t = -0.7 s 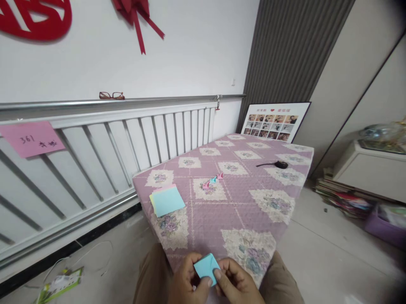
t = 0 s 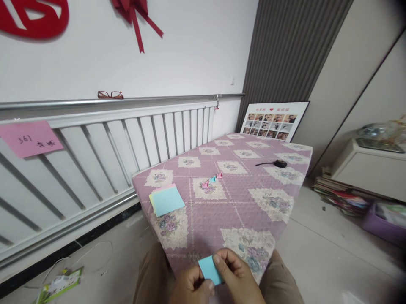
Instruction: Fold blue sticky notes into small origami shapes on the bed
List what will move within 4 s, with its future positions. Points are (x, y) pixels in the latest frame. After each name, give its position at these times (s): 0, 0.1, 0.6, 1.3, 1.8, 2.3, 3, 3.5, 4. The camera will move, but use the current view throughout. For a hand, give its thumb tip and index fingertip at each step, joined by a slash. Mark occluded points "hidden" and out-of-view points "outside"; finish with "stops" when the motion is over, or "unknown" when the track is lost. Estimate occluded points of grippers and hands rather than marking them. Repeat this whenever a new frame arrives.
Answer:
folded blue sticky note: (210, 270) (210, 271) (212, 268) (207, 260) (206, 262) (213, 270) (214, 281) (214, 279) (215, 289)
left hand: (212, 285)/(214, 285) (212, 284)/(212, 289) (211, 286)/(210, 288) (210, 272)/(205, 284) (211, 273)/(204, 284) (215, 285)/(212, 288) (212, 289)/(214, 291) (211, 294)/(214, 295) (209, 298)/(211, 300)
right hand: (215, 254)/(217, 268) (215, 254)/(217, 268) (216, 251)/(218, 264) (212, 265)/(215, 279) (214, 263)/(217, 280) (213, 262)/(214, 276) (216, 262)/(215, 271) (204, 275)/(208, 280) (206, 271)/(208, 277)

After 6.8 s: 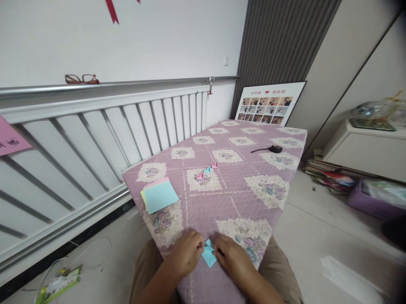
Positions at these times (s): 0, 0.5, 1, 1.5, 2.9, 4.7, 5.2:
left hand: (199, 248)/(203, 248) (201, 248)/(202, 254) (202, 254)/(200, 258) (203, 256)/(202, 258) unknown
right hand: (218, 251)/(216, 255) (216, 251)/(216, 258) (216, 255)/(218, 263) (215, 258)/(218, 265) (216, 247)/(217, 248) unknown

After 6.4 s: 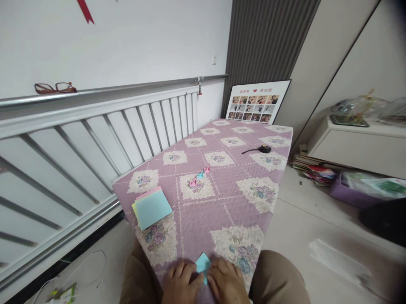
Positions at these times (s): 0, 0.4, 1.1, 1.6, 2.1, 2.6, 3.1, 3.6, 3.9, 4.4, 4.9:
folded blue sticky note: (203, 265) (203, 266) (203, 273) (202, 256) (201, 264) (200, 261) (200, 262) stops
left hand: (196, 283)/(204, 274) (194, 269)/(197, 259) (195, 271)/(199, 267) (192, 256)/(196, 260) (193, 269)/(195, 273) (189, 265)/(193, 270) (189, 262)/(193, 266) (191, 260)/(192, 262) (191, 259)/(192, 261) (198, 261)/(205, 260) (196, 261)/(206, 256)
right hand: (211, 275)/(206, 272) (214, 268)/(207, 257) (211, 270)/(208, 269) (205, 255)/(205, 261) (208, 267)/(206, 269) (208, 260)/(208, 265) (208, 257)/(209, 263) (208, 258)/(210, 262) (208, 258)/(210, 263) (209, 258)/(211, 262) (211, 259)/(212, 260)

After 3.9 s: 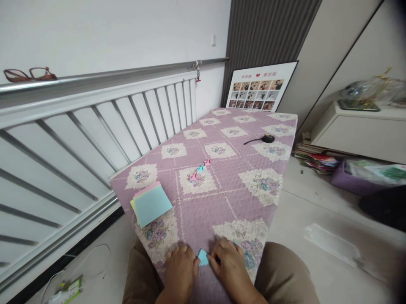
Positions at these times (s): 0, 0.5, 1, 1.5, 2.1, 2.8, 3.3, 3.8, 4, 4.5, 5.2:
folded blue sticky note: (202, 258) (204, 259) (205, 260) (202, 260) (202, 257) (203, 257) (202, 265) (200, 281) (198, 294) (204, 273) (204, 267)
left hand: (193, 256)/(194, 257) (201, 259)/(208, 257) (199, 258)/(209, 253) (198, 258)/(206, 254) (196, 262)/(204, 251) (194, 270)/(198, 263) (181, 242)/(181, 244) (165, 202)/(166, 222) (167, 205)/(170, 223) (189, 285)/(198, 269) (196, 268)/(198, 271)
right hand: (211, 254)/(214, 259) (212, 255)/(214, 259) (215, 255)/(215, 257) (208, 263)/(202, 256) (210, 284)/(203, 261) unknown

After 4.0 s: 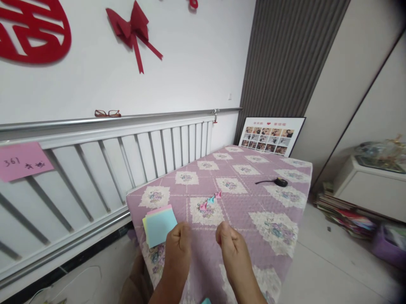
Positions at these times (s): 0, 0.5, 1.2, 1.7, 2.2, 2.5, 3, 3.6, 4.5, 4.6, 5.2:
folded blue sticky note: (206, 301) outside outside (208, 303) (208, 299) (209, 296) (207, 301) outside (208, 300) (208, 302) (211, 299)
left hand: (186, 222)/(186, 239) outside outside (200, 303)/outside (203, 294)/(202, 291) (203, 292)/(199, 280) (201, 298)/(197, 281) (208, 299)/(208, 295) outside/(210, 293) outside/(212, 298) outside/(208, 301)
right hand: (221, 221)/(221, 242) outside outside outside (216, 301)/outside (217, 298)/outside (216, 298)/outside (214, 298)/outside outside/(208, 303) outside (215, 301)/outside

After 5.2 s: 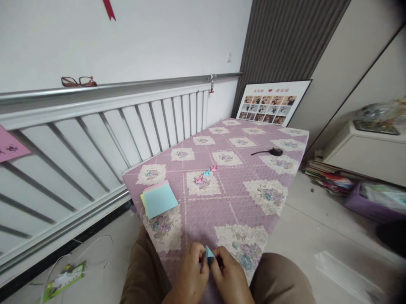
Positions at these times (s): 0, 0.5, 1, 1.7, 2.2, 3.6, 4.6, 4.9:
folded blue sticky note: (208, 254) (205, 259) (205, 259) stops
left hand: (202, 260)/(205, 256) (196, 260)/(203, 258) (200, 260)/(203, 262) (196, 259)/(199, 261) (196, 262)/(196, 265) (202, 282)/(203, 266) (201, 272)/(202, 263) (193, 271)/(202, 263)
right hand: (212, 256)/(211, 260) (213, 259)/(208, 260) (210, 260)/(209, 264) (208, 265)/(206, 262) (208, 267)/(207, 266) (203, 246)/(207, 227) (210, 256)/(206, 238) (207, 271)/(198, 255)

